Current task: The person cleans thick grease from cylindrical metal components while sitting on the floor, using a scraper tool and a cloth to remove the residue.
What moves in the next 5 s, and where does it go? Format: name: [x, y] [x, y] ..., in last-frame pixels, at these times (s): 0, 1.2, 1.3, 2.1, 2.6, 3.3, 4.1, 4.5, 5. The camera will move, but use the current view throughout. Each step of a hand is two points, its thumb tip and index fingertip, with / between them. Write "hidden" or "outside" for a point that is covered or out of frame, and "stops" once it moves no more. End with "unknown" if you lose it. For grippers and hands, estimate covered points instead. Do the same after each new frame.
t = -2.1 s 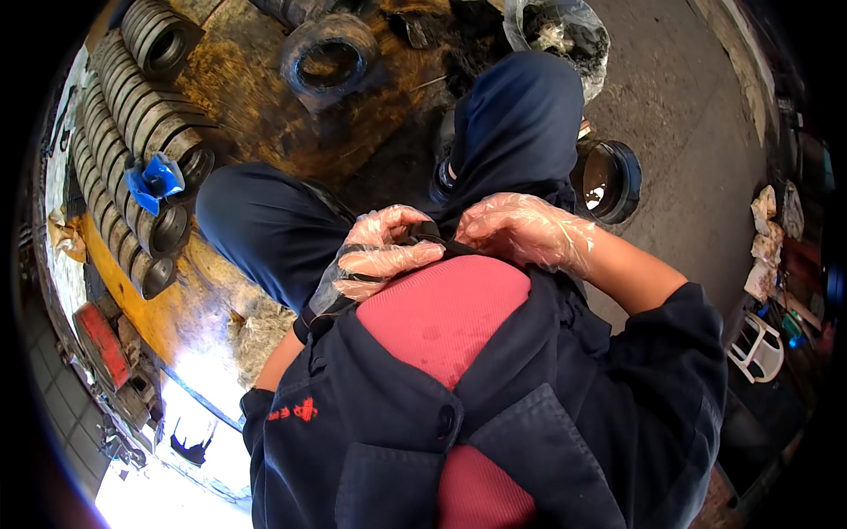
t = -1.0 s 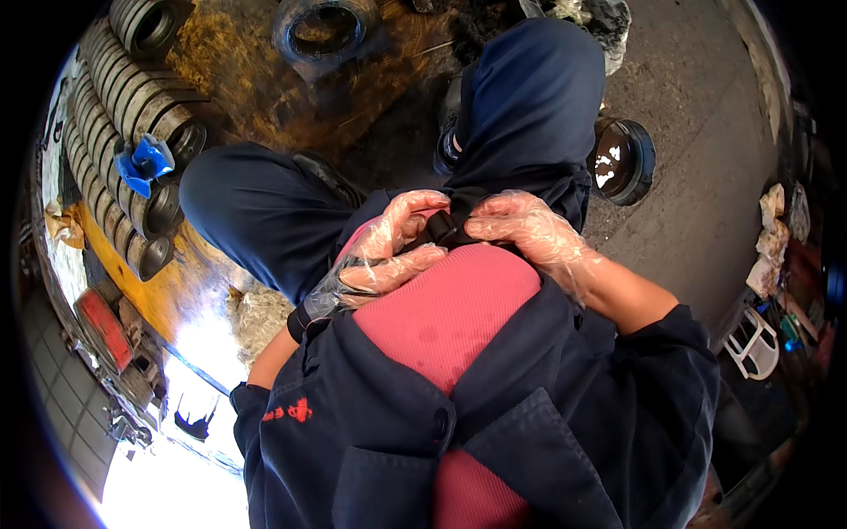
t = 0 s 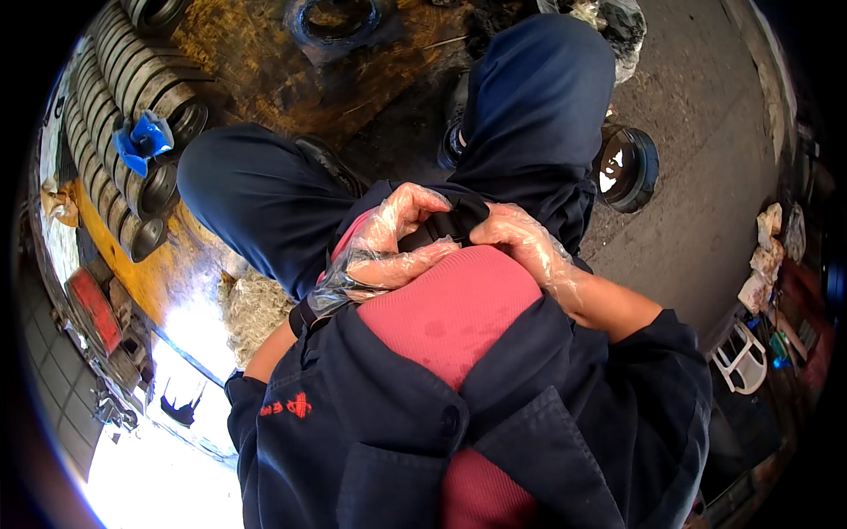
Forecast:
left hand: [451, 250]/[446, 214] [449, 248]/[440, 210] [449, 249]/[440, 212] [448, 256]/[440, 209] [430, 258]/[421, 227] [440, 251]/[423, 214] [462, 232]/[456, 211] [452, 242]/[445, 212] [445, 246]/[448, 219]
right hand: [471, 221]/[456, 231] [461, 195]/[451, 214] [460, 195]/[450, 215] [463, 186]/[450, 217] [453, 194]/[445, 226] [438, 221]/[433, 222] [453, 198]/[444, 215] [459, 193]/[447, 212] [465, 215]/[460, 197]

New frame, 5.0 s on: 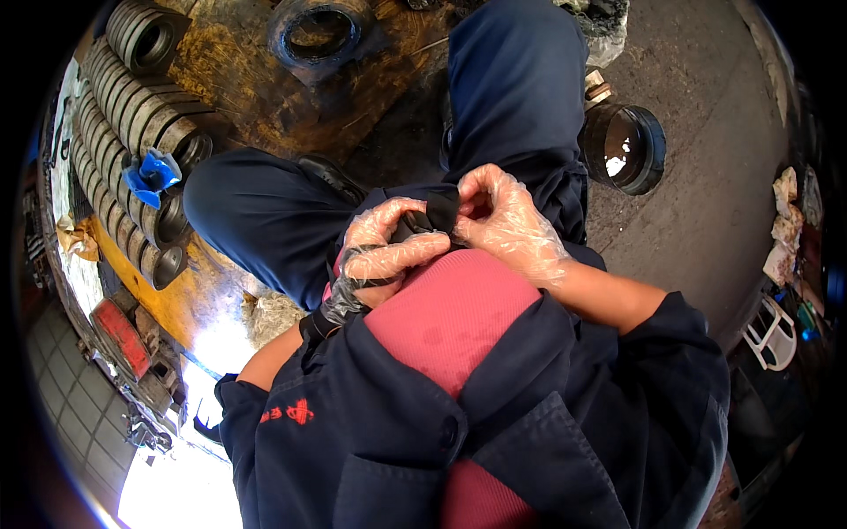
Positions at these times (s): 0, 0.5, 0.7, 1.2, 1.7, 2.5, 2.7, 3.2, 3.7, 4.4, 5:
left hand: [438, 249]/[437, 222] [437, 255]/[436, 226] [430, 239]/[432, 219] [441, 242]/[437, 219] [445, 247]/[436, 206] [419, 244]/[425, 205] [425, 246]/[425, 208] [448, 241]/[443, 201] [466, 238]/[463, 203] [468, 229]/[453, 224] [467, 235]/[451, 223]
right hand: [458, 216]/[452, 199] [493, 186]/[485, 156] [469, 250]/[475, 236] [462, 224]/[476, 247] [479, 237]/[472, 248] [465, 222]/[456, 230] [464, 218]/[455, 227] [467, 226]/[452, 228] [466, 178]/[453, 203] [475, 171]/[485, 218] [477, 165]/[489, 217]

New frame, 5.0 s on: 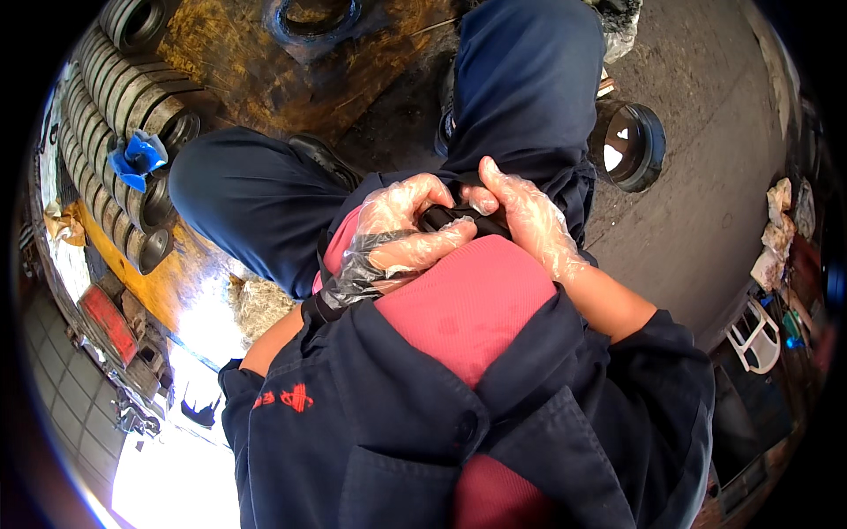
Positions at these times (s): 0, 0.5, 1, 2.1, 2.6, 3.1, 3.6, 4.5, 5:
left hand: [467, 233]/[451, 220] [465, 233]/[455, 214] [471, 241]/[459, 226] [431, 266]/[438, 223] [305, 290]/[309, 297] [405, 322]/[446, 267] [429, 364]/[459, 336] [285, 339]/[276, 326] [309, 185]/[309, 171]
right hand: [481, 160]/[490, 214] [488, 144]/[510, 188] [491, 144]/[500, 175] [522, 277]/[513, 254] [517, 228]/[514, 214] [559, 313]/[541, 304] [531, 275]/[517, 245] [597, 312]/[603, 276] [430, 170]/[413, 147]

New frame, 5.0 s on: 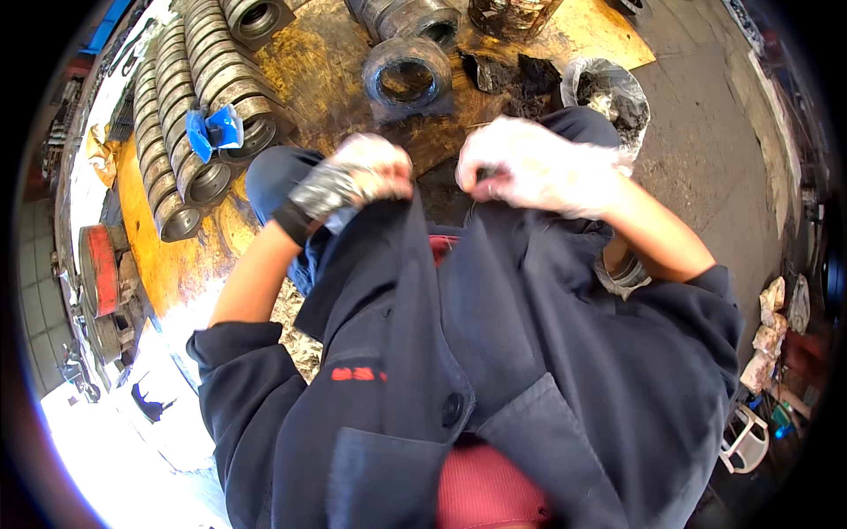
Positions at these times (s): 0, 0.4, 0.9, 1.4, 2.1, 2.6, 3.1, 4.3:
left hand: [393, 191]/[395, 182] [433, 237]/[428, 234] [402, 286]/[421, 296] [425, 245]/[426, 232] [386, 218]/[401, 210] [447, 224]/[458, 214] [445, 240]/[446, 222] [465, 259]/[461, 240]
right hand: [494, 185]/[487, 170] [498, 215]/[493, 201] [466, 277]/[444, 273] [479, 237]/[468, 220] [484, 222]/[482, 205] [479, 228]/[486, 217] [486, 229]/[472, 216] [495, 250]/[471, 253]

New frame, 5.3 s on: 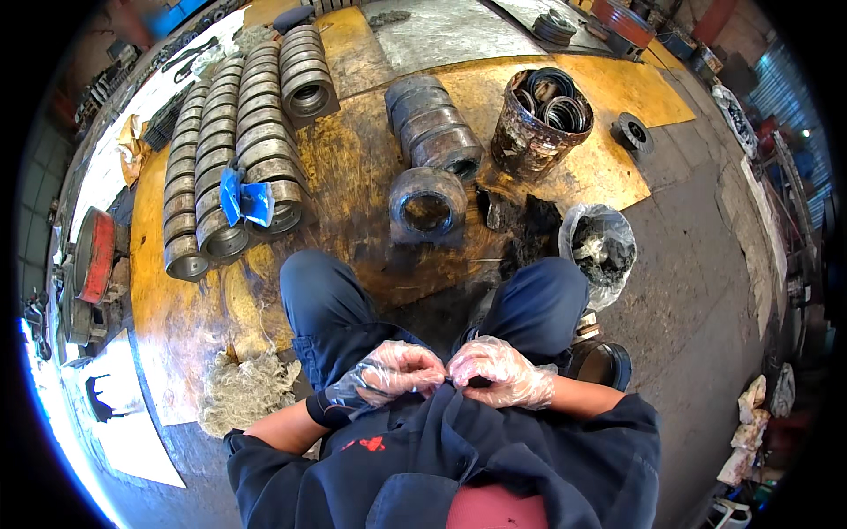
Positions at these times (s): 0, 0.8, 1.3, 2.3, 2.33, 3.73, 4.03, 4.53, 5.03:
left hand: [437, 379]/[440, 379] [450, 390]/[454, 373] [417, 351]/[417, 347] [402, 344]/[403, 343] [404, 345]/[404, 344] [442, 348]/[443, 338] [431, 310]/[433, 306] [437, 336]/[437, 328] [431, 341]/[430, 330]
right hand: [460, 391]/[462, 381] [473, 373]/[470, 358] [455, 365]/[449, 359] [512, 354]/[498, 355] [517, 359]/[501, 360] [466, 373]/[460, 366] [464, 356]/[455, 350] [443, 342]/[447, 343] [446, 348]/[447, 344]

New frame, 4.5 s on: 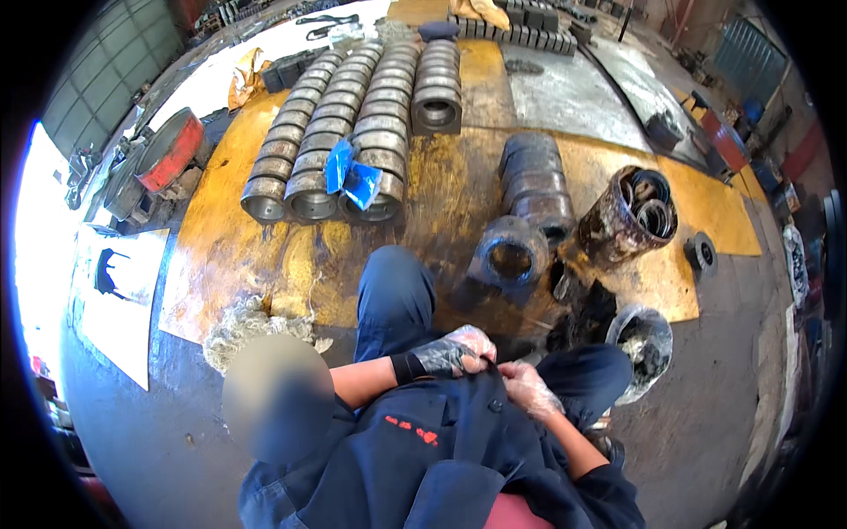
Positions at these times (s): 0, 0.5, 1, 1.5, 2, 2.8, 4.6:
left hand: [486, 369]/[487, 363] [481, 371]/[483, 362] [481, 373]/[475, 369] [474, 380]/[473, 382] [479, 387]/[479, 385] [435, 342]/[438, 337] [440, 362]/[445, 349]
right hand: [488, 376]/[488, 380] [487, 383]/[487, 381] [486, 381]/[491, 366] [485, 388]/[486, 374] [487, 389]/[490, 380] [516, 387]/[517, 376] [514, 396]/[515, 394]

